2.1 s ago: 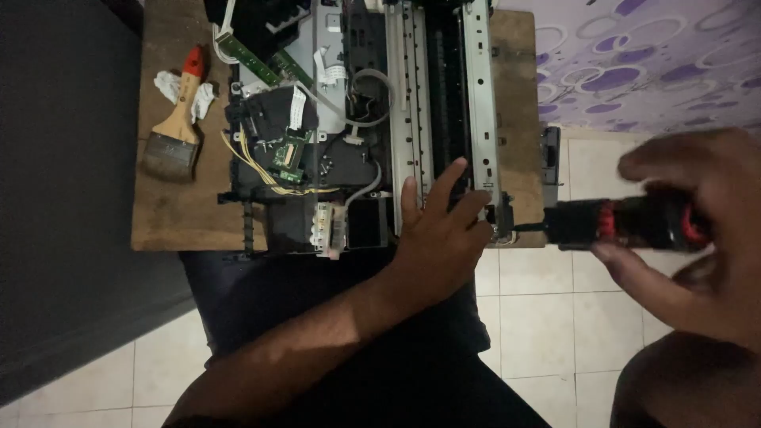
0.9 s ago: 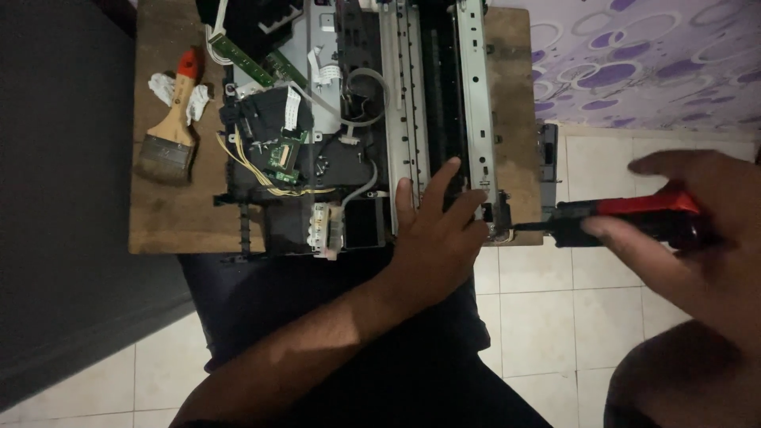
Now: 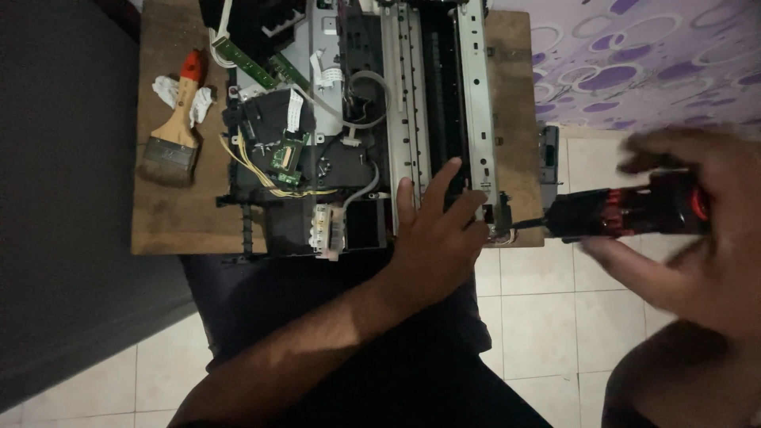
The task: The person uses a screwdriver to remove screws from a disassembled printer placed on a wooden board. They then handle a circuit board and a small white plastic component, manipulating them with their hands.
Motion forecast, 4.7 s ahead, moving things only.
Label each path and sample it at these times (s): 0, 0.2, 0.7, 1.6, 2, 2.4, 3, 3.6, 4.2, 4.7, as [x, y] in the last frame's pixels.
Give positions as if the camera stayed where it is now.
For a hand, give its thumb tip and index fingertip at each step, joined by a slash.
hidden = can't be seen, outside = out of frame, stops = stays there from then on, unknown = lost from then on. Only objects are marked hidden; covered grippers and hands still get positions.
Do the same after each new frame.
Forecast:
black and red screwdriver: [621, 210] [620, 228] [614, 227] [631, 203] [618, 215] [629, 208] [621, 216] [644, 230] [711, 227] outside
small metal screw: hidden hidden hidden hidden hidden hidden hidden hidden [380, 153] [509, 211]
left hand: [478, 227]/[472, 239] [476, 226]/[473, 241] [474, 225]/[469, 241] [473, 226]/[471, 238] [473, 231]/[472, 237] [473, 226]/[470, 238] [412, 197]/[399, 222] [348, 156]/[352, 165] [376, 160]/[382, 146] [529, 213]/[519, 212]
right hand: [586, 254]/[642, 137] [594, 264]/[617, 188] [597, 258]/[608, 187] [597, 190]/[667, 192] [592, 242]/[620, 182] [593, 206]/[663, 187] [552, 218]/[619, 177] [689, 244]/[659, 203] [759, 252]/[722, 207] outside

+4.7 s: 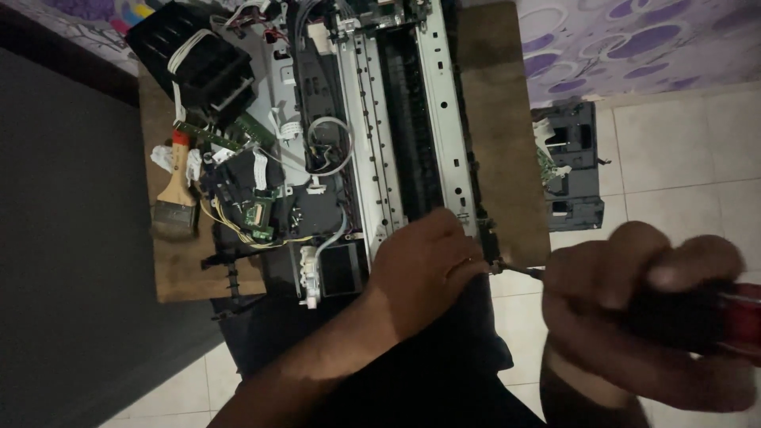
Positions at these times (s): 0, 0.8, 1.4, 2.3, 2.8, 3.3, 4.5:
black and red screwdriver: [678, 316] [656, 309] [644, 326] [571, 215] [550, 215] [535, 216] [585, 203]
left hand: [490, 262]/[481, 259] [495, 260]/[465, 260] [500, 269]/[491, 249] [431, 243]/[446, 230] [440, 241]/[454, 230] [448, 239]/[461, 231] [506, 236]/[512, 228]
right hand: [721, 379]/[672, 298] [582, 318]/[599, 282] [603, 370]/[543, 288] [528, 256]/[489, 192] [507, 261]/[480, 205] [504, 263]/[475, 206] [563, 279]/[549, 178]

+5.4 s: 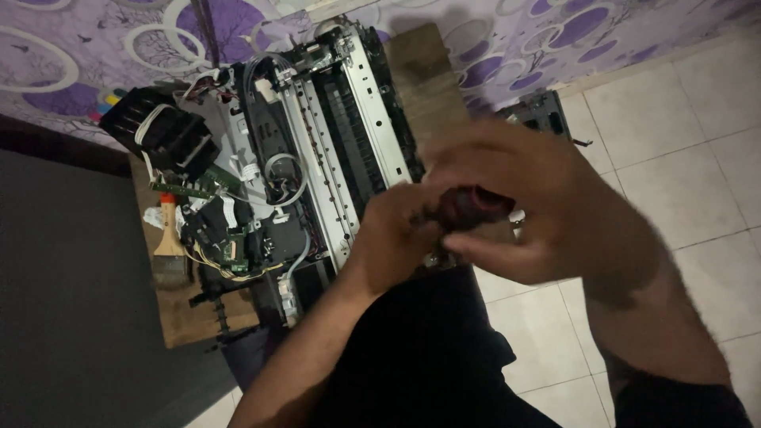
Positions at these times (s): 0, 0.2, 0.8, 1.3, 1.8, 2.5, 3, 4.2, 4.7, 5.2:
black and red screwdriver: [470, 207] [466, 204] [466, 210] [454, 199] [465, 200] [445, 204] [454, 207] [445, 221] [472, 216] [449, 222]
left hand: [438, 225]/[445, 228] [452, 221]/[459, 215] [466, 218]/[445, 230] [442, 219]/[429, 227] [459, 224]/[450, 215] [457, 225]/[459, 218] [470, 226]/[469, 214] [438, 219]/[442, 218] [455, 227]/[461, 224] [465, 234]/[468, 203]
right hand: [438, 244]/[429, 182] [437, 232]/[429, 195] [428, 261]/[463, 203] [419, 225]/[454, 180] [434, 229]/[454, 180] [423, 239]/[426, 168] [437, 233]/[432, 175] [460, 235]/[416, 207] [469, 254]/[437, 214] [454, 249]/[419, 213]

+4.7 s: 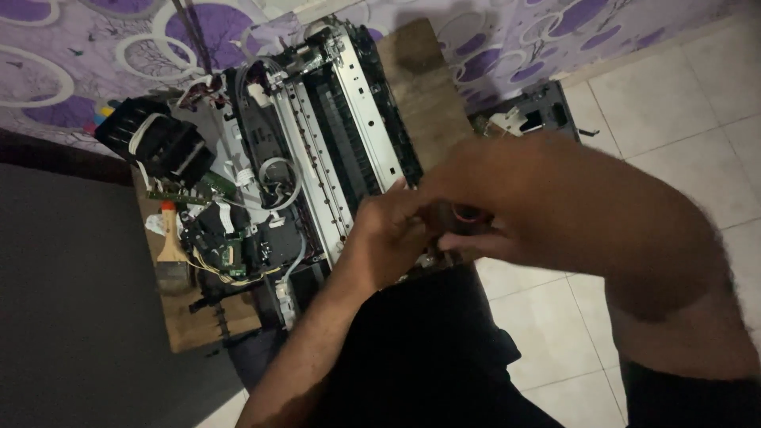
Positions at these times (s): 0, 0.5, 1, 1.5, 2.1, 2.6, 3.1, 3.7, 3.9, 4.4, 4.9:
black and red screwdriver: [455, 216] [429, 225] [440, 219] [433, 216] [500, 298] [535, 340] [233, 322] [173, 302] [171, 302] [170, 293] [176, 292]
small white plastic component: [276, 220] [276, 220] [276, 220] [276, 220] [276, 220] [276, 220] [276, 220] [272, 225] [276, 224] [284, 244] [313, 261]
left hand: [442, 226]/[447, 223] [453, 233]/[453, 202] [424, 231]/[422, 239] [426, 223]/[424, 230] [474, 385]/[505, 351] [389, 418]/[416, 379] [199, 385]/[196, 344] [174, 341]/[172, 322] [171, 336]/[172, 319] [184, 327]/[162, 317] [152, 360]/[135, 336]
right hand: [454, 255]/[420, 216] [436, 251]/[397, 217] [416, 242]/[429, 194] [412, 235]/[410, 204] unknown

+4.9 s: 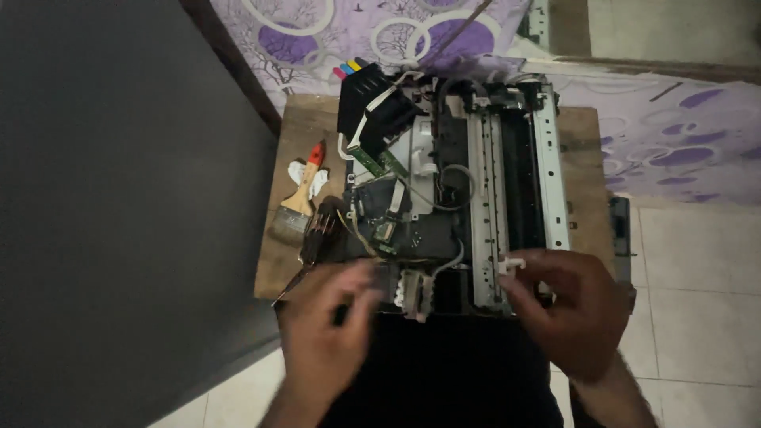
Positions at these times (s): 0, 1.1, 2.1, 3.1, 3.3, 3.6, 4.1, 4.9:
small white plastic component: [511, 265] [588, 310] [570, 294] [567, 297] stops
left hand: [374, 294]/[369, 265] [521, 313]/[526, 288] [554, 313]/[546, 268] [562, 308]/[553, 271] [561, 310]/[549, 273] [562, 308]/[549, 272] [562, 311]/[550, 273] [556, 308]/[547, 270]
right hand: [501, 275]/[528, 256] [594, 313]/[594, 299] [577, 292]/[576, 283] [578, 297]/[572, 283] [578, 294]/[570, 285] [575, 293]/[573, 284] [574, 291]/[571, 282] [565, 295]/[570, 278]

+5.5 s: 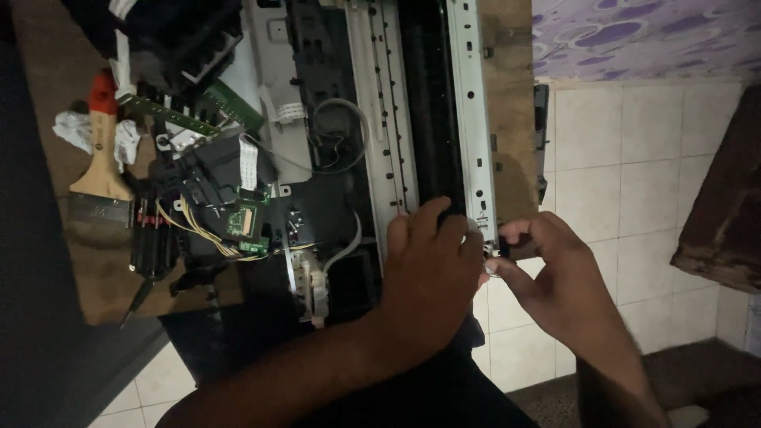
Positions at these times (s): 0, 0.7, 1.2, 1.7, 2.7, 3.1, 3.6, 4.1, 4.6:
black ink carriage with circuit board: [176, 36] [176, 36] [176, 36] outside [139, 297] [32, 357] [110, 322] [127, 357] [122, 346]
left hand: [481, 279]/[474, 237] [394, 363]/[366, 311] [85, 212]/outside [152, 56]/[71, 74] [42, 413]/[43, 342] outside outside outside/[45, 402] outside/[31, 389]
right hand: [490, 265]/[504, 241] [506, 281]/[545, 230] [514, 306]/[604, 267] [472, 335]/[542, 268] outside/[278, 389] [334, 362]/[340, 311] outside/[174, 427] outside [228, 425]/[202, 385]

